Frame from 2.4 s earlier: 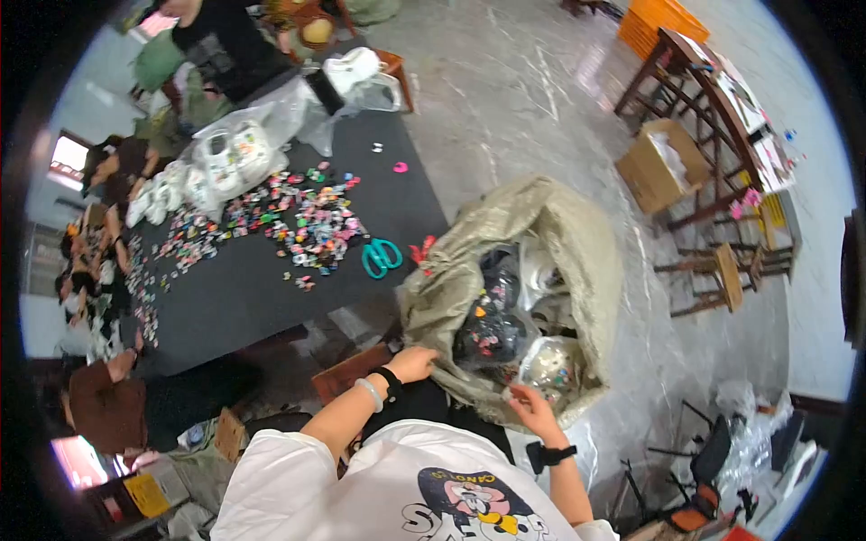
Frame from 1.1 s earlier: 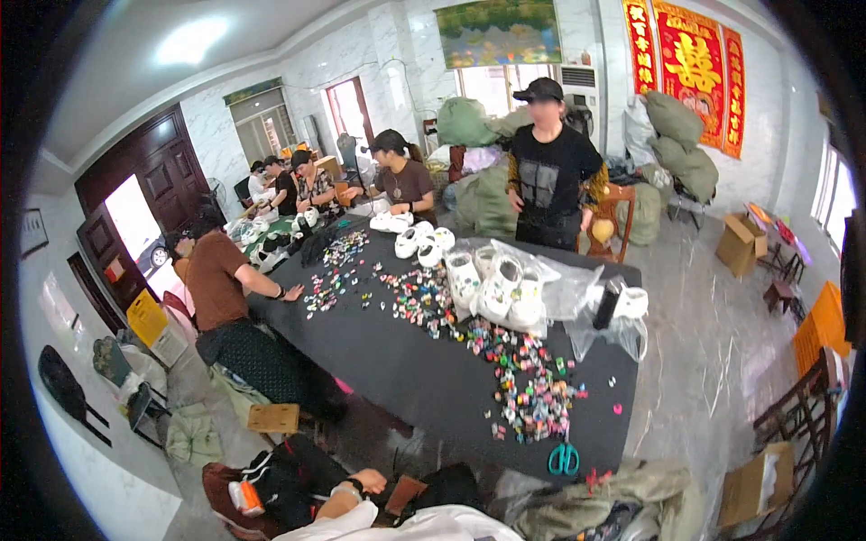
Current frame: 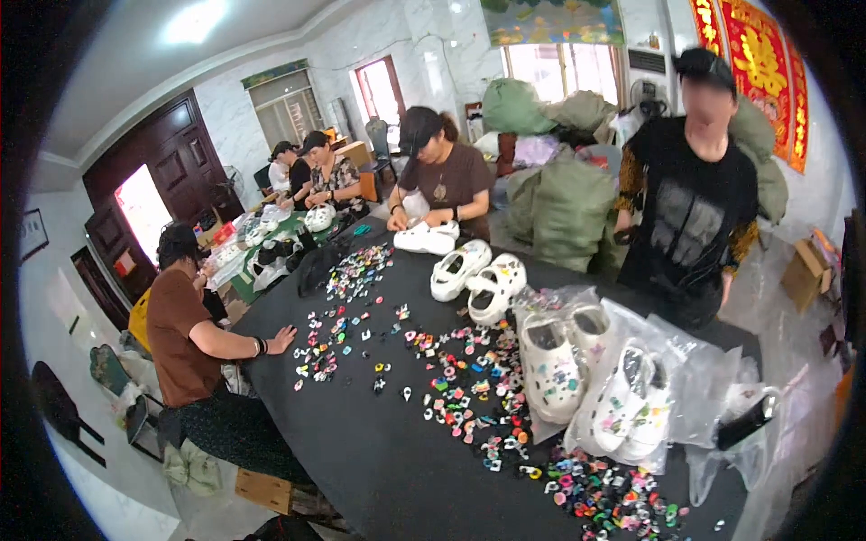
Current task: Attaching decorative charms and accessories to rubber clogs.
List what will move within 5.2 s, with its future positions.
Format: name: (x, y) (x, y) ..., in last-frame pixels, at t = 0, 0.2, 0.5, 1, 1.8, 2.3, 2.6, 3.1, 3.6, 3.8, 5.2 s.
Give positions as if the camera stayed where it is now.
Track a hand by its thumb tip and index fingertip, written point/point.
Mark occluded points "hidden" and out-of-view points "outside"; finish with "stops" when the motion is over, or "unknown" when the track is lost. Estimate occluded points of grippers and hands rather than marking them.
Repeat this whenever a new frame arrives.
left hand: outside outside outside outside outside outside outside (419, 490)/(437, 460) (337, 509)/(336, 505) outside (416, 516)/(428, 491)
right hand: (516, 435)/(511, 449) (483, 310)/(479, 331) (470, 293)/(469, 310) (458, 289)/(460, 300) (392, 341)/(401, 354) outside outside outside outside outside unknown

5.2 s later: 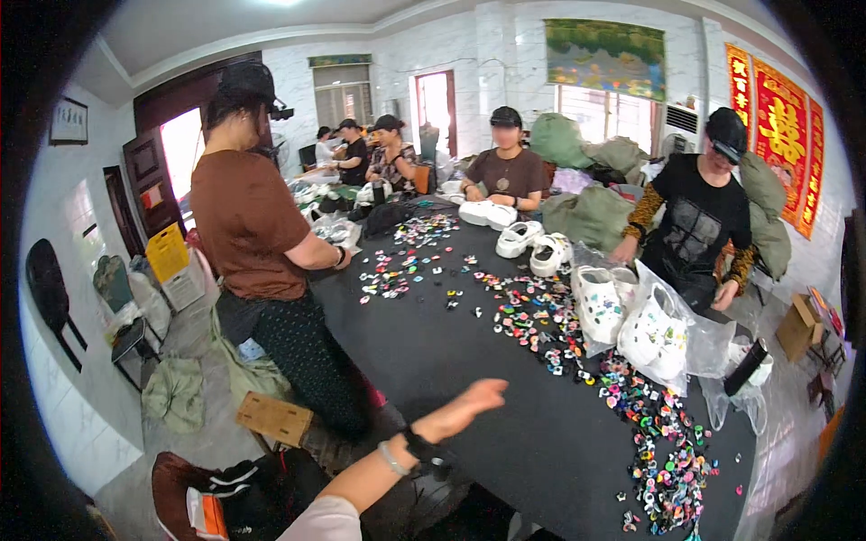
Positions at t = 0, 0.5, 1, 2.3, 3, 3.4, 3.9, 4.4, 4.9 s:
beige clog with charms (left foot): hidden hidden hidden hidden hidden hidden hidden (480, 466) (494, 410)
beige clog with charms (right foot): hidden hidden hidden hidden hidden hidden hidden (528, 506) (555, 423)
clear plastic shoe bag: hidden hidden hidden hidden hidden hidden outside (516, 446) (520, 416)
left hand: (495, 397)/(500, 382) (436, 332)/(430, 317) (555, 500)/(579, 486) (536, 468)/(538, 451) (535, 470)/(537, 453) (528, 470)/(535, 450) outside (521, 493)/(534, 464) (458, 431)/(479, 430)

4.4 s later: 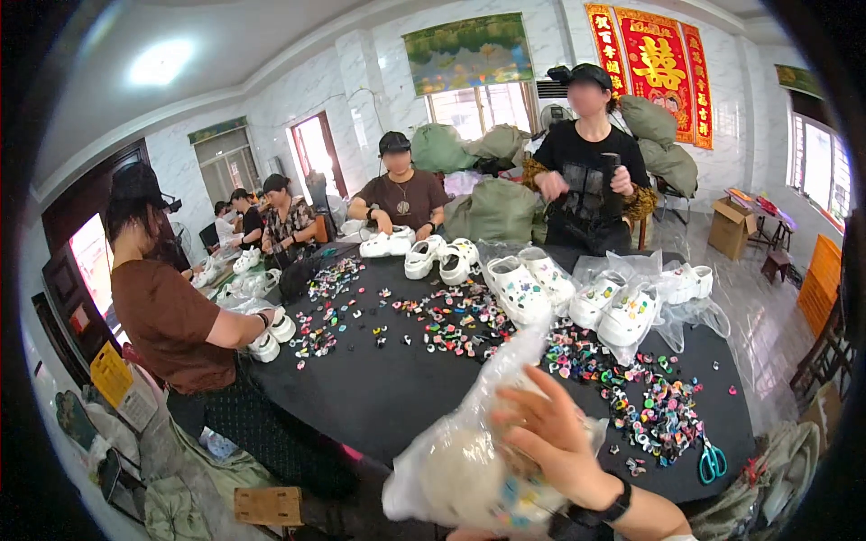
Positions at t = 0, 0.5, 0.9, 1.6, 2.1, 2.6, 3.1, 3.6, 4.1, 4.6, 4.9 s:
beige clog with charms (left foot): (460, 476) (456, 421) (455, 430) (457, 428) (456, 427) (454, 427) (452, 427) (452, 427) (452, 427) (452, 427) (456, 436)
beige clog with charms (right foot): (525, 494) (520, 412) (515, 419) stops
clear plastic shoe bag: (484, 446) (483, 418) (486, 432) (486, 433) (488, 436) (486, 434) (480, 431) (477, 431) (481, 445) (485, 429) (490, 437)
left hand: (512, 485)/(514, 455) (433, 453)/(453, 444) (431, 495)/(419, 472) (430, 515)/(431, 505) (401, 514)/(398, 508) (414, 513)/(404, 492) (483, 499)/(483, 484) (480, 491)/(477, 489) (483, 487)/(477, 485) (505, 465)/(500, 461) (542, 489)/(536, 484)
right hand: (516, 440)/(533, 374) (557, 481)/(556, 454) (566, 490)/(566, 476) (461, 513)/(456, 528) (534, 489)/(545, 505) (582, 477)/(583, 494) (518, 521)/(516, 498) (515, 510)/(512, 491) (525, 513)/(526, 498) (498, 471)/(507, 443) (485, 443)/(497, 424)

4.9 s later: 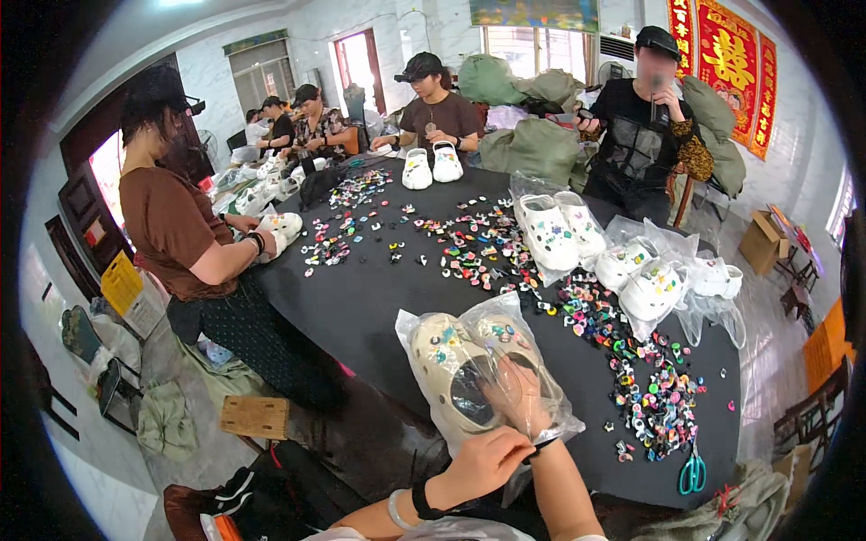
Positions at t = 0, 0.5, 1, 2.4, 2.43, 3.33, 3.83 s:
beige clog with charms (left foot): (452, 371) (456, 463) (443, 472) (471, 448) (472, 448) (475, 498) (465, 511)
beige clog with charms (right foot): (517, 365) (529, 439) (519, 442) (543, 407) (545, 409) (522, 437) (512, 462)
clear plastic shoe bag: (487, 379) (485, 428) (472, 417) (453, 404) (453, 407) (392, 411) (406, 429)
left hand: (528, 450)/(524, 443) (393, 371)/(392, 356) (426, 387)/(434, 384) (359, 434)/(350, 396) (368, 434)/(356, 402) (285, 379)/(294, 370) (376, 391)/(396, 391)
right hand: (480, 384)/(497, 366) (508, 478)/(513, 467) (523, 497)/(533, 495) (532, 473)/(529, 451) (531, 472)/(530, 454) (533, 491)/(526, 476) (524, 511)/(502, 502)

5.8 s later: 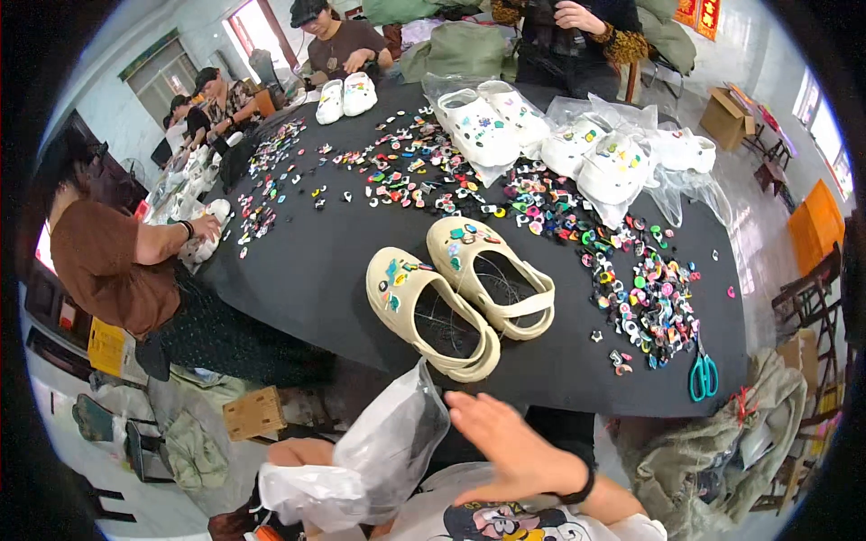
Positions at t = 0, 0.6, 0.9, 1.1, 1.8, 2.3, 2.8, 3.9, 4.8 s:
beige clog with charms (left foot): (430, 312) (430, 312) (430, 312) (430, 312) (430, 312) (430, 312) (417, 305) (400, 309) (406, 318)
beige clog with charms (right foot): (490, 276) (490, 276) (490, 276) (490, 276) (490, 276) (490, 276) (487, 279) (476, 307) (476, 307)
clear plastic shoe bag: (365, 460) (405, 437) (464, 445) (468, 437) (438, 427) (574, 405) (622, 317) (583, 317) (478, 313)
left hand: (273, 480)/(303, 496) (379, 442)/(391, 404) (484, 445)/(485, 416) (472, 453)/(477, 421) (451, 428)/(433, 398) (545, 395)/(547, 346) (501, 342)/(509, 326) (472, 386)/(465, 373) (491, 449)/(489, 444)
right hand: (471, 481)/(465, 400) (498, 447)/(483, 435) (490, 441)/(492, 434) (499, 439)/(496, 437) (491, 478)/(475, 463) (568, 417)/(584, 384) (641, 336)/(659, 318) (607, 335)/(627, 318) (492, 325)/(481, 304)

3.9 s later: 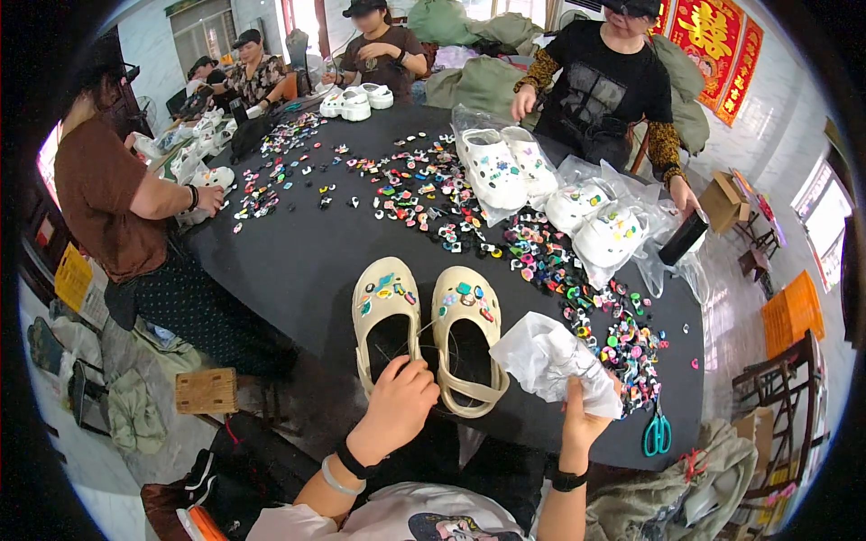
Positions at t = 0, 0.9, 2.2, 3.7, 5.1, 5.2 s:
clear plastic shoe bag: (555, 362) (458, 339) (461, 348) (472, 337) stops
left hand: (440, 408)/(436, 395) (446, 472)/(445, 467) (438, 465)/(445, 453) (395, 357)/(407, 352) (425, 352)/(430, 323) (424, 363)/(429, 328)
right hand: (574, 382)/(595, 369) (469, 354)/(463, 333) (465, 355)/(455, 323) (472, 349)/(473, 342) (447, 362)/(445, 352) (449, 368)/(445, 359)

